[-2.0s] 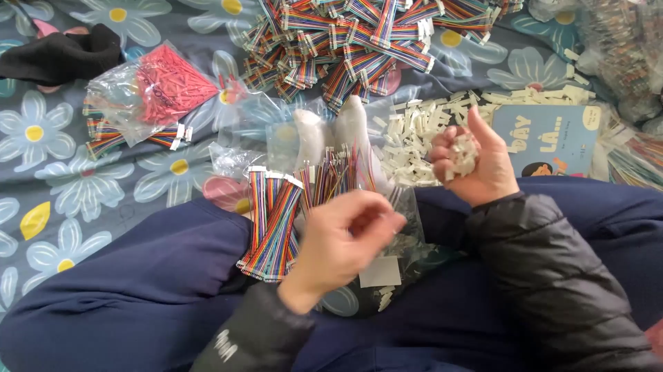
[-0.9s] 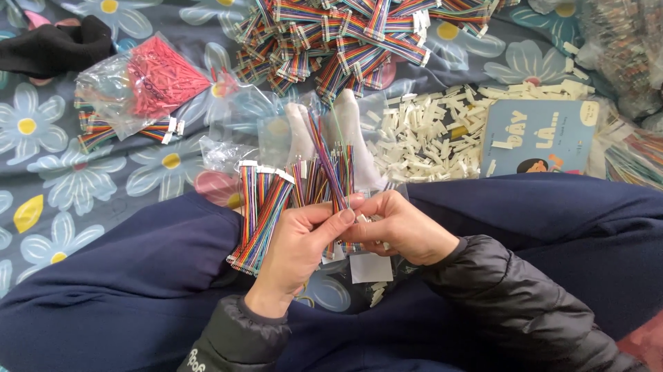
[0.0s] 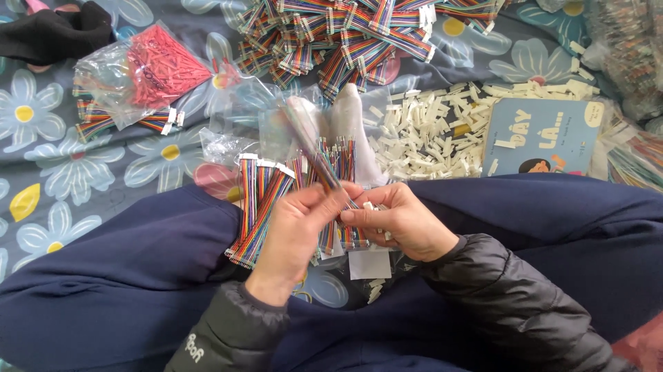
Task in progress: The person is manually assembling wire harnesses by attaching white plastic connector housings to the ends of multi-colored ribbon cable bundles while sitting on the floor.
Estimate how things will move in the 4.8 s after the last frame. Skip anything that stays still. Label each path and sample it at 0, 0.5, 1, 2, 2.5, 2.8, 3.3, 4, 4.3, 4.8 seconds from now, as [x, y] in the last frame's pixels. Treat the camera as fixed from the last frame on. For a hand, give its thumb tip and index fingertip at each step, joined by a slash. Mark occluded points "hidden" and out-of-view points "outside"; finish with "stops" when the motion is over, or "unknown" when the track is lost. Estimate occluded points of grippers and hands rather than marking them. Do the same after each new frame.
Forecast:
handful of white connector housings: [375, 217] [377, 222] [398, 222] [390, 218] [386, 215] [387, 216] [385, 217] [380, 223] [386, 226] [385, 232]
rainbow ribbon cable: [317, 161] [320, 175] [325, 250] [331, 260] [327, 257] [328, 255] [328, 268] [313, 252] [309, 253] [306, 262]
left hand: [349, 192]/[359, 191] [332, 172]/[343, 175] [346, 194]/[352, 208] [356, 220]/[355, 225] [358, 215]/[356, 224] [357, 213]/[359, 224] [358, 218]/[360, 224] [347, 214]/[349, 223] [337, 209]/[341, 220] [347, 232]/[349, 236]
right hand: [347, 217]/[351, 226] [344, 223]/[352, 232] [362, 191]/[357, 203] [357, 194]/[351, 203] [357, 196]/[354, 203] [358, 195]/[355, 198] [352, 200]/[347, 204] [359, 195]/[339, 187] [366, 209]/[350, 197] [352, 226]/[341, 215]

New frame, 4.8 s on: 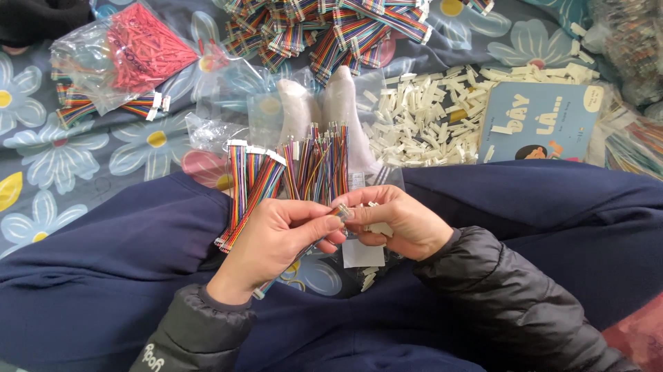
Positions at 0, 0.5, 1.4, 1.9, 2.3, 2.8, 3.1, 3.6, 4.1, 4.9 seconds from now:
handful of white connector housings: [379, 222] [387, 222] [387, 221] [382, 218] [383, 224] [377, 217] [375, 211] [371, 210] [366, 212] [369, 207]
rainbow ribbon cable: [298, 253] [284, 254] [280, 252] [279, 254] [280, 256] [279, 257] [279, 258] [281, 256] [279, 255] [286, 225]
left hand: [340, 222]/[343, 226] [330, 236]/[329, 241] [327, 235]/[324, 238] [324, 232]/[325, 238] [325, 238]/[327, 244] [325, 237]/[324, 243] [326, 238]/[329, 242] [326, 229]/[334, 238] [315, 229]/[321, 245] [321, 222]/[316, 238]
right hand: [346, 216]/[334, 205] [355, 220]/[344, 213] [355, 221]/[342, 210] [349, 222]/[344, 214] [345, 222]/[343, 217] [347, 224]/[345, 219] [344, 222]/[344, 217] [341, 217]/[341, 212] [335, 221]/[337, 217] [336, 212]/[340, 207]

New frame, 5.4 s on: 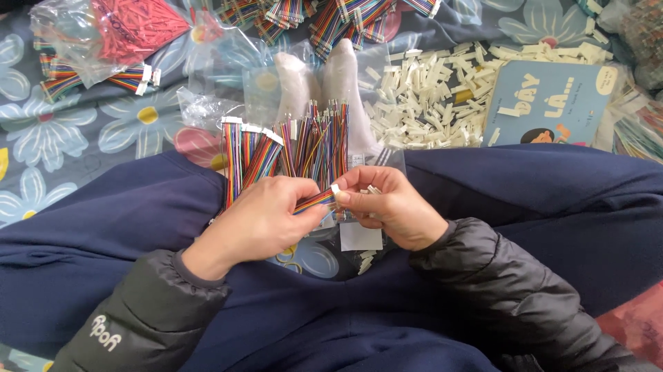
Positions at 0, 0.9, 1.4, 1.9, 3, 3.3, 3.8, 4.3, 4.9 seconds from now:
handful of white connector housings: [371, 193] [376, 201] [380, 193] [375, 226] [367, 207] [372, 206] [380, 204] stops
rainbow ribbon cable: [290, 212] [272, 205] [255, 170] [251, 157] stops
rainbow ribbon cable: hidden hidden hidden [325, 161] [310, 157] [290, 171] [309, 245] stops
left hand: [321, 210]/[305, 226] [328, 201]/[325, 200] [306, 197]/[276, 205] [302, 159]/[309, 167] [322, 162]/[336, 164] [253, 110]/[273, 109] [354, 193]/[358, 202] [352, 194]/[352, 202] [352, 195]/[354, 207]
right hand: [338, 197]/[340, 194] [348, 186]/[344, 184] [358, 154]/[349, 169] [332, 200]/[340, 223] [329, 215]/[338, 226] [323, 233]/[333, 244] [347, 170]/[343, 177] [353, 162]/[365, 197] [351, 169]/[353, 186]

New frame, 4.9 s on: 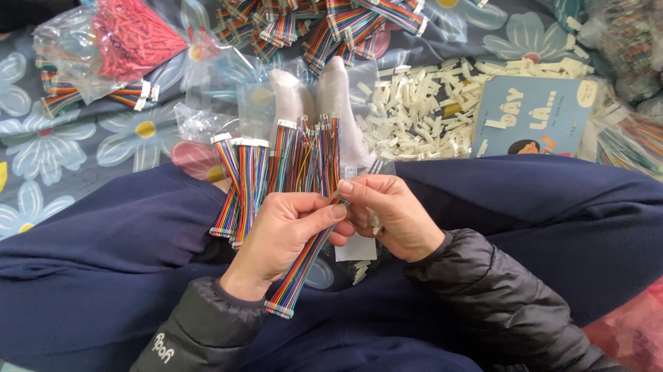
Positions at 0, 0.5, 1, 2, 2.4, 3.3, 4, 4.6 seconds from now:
rainbow ribbon cable: [304, 258] [304, 258] [303, 258] [299, 255] [291, 254] [275, 255] stops
left hand: [345, 209]/[347, 221] [348, 209]/[348, 225] [344, 207]/[346, 220] [342, 218]/[344, 227] [335, 216]/[337, 223] [324, 239]/[324, 247] [319, 237]/[320, 245] [317, 237]/[318, 243]
right hand: [345, 184]/[347, 200] [347, 184]/[349, 200] [353, 174]/[338, 193] [345, 199]/[333, 188] [342, 204]/[330, 204] [346, 225]/[337, 218] stops

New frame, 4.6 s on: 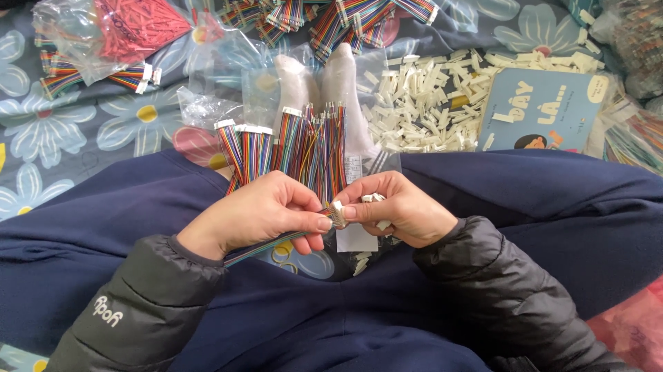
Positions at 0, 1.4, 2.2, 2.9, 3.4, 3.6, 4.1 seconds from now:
handful of white connector housings: [377, 208] [368, 204] stops
rainbow ribbon cable: [275, 242] [273, 246] [290, 221] [284, 230] [269, 220] [269, 216] [275, 216]
left hand: [322, 226]/[322, 232] [322, 222]/[330, 235] [313, 205]/[322, 205] [316, 208]/[319, 216] [313, 214]/[315, 232] [314, 209]/[317, 229] [319, 210]/[313, 228]
right hand: [348, 215]/[342, 209] [338, 208]/[338, 203] [339, 204]/[341, 201] [338, 208]/[338, 203] [338, 206]/[338, 199] [337, 205]/[339, 201] [339, 198]/[339, 194]

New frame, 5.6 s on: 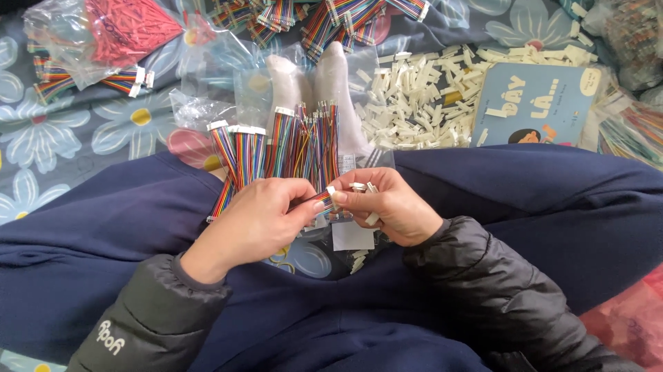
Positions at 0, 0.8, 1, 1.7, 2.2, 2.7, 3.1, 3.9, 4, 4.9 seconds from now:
handful of white connector housings: [366, 196] [391, 176] [388, 189] [382, 218] [385, 208] hidden hidden hidden hidden [380, 186]
rainbow ribbon cable: [280, 215] [236, 158] [235, 171] stops
rainbow ribbon cable: hidden [305, 174] [303, 170] [337, 175] [334, 169] [315, 148] [304, 154] [288, 176] [290, 187] [313, 235]
left hand: [313, 206]/[306, 226] [270, 171]/[254, 157] [318, 226]/[301, 215] [325, 172]/[339, 180] [312, 177]/[352, 187] [345, 191]/[355, 189] [325, 169]/[334, 183] [256, 124]/[275, 122] [283, 146]/[297, 148] [337, 197]/[341, 211]
right hand: [335, 196]/[335, 195] [395, 122]/[362, 153] [364, 153]/[355, 162] [353, 190]/[360, 210] [350, 198]/[363, 213] [336, 209]/[336, 213] [328, 219]/[329, 226] [327, 236]/[324, 248] [337, 219]/[325, 224] [342, 184]/[342, 181]

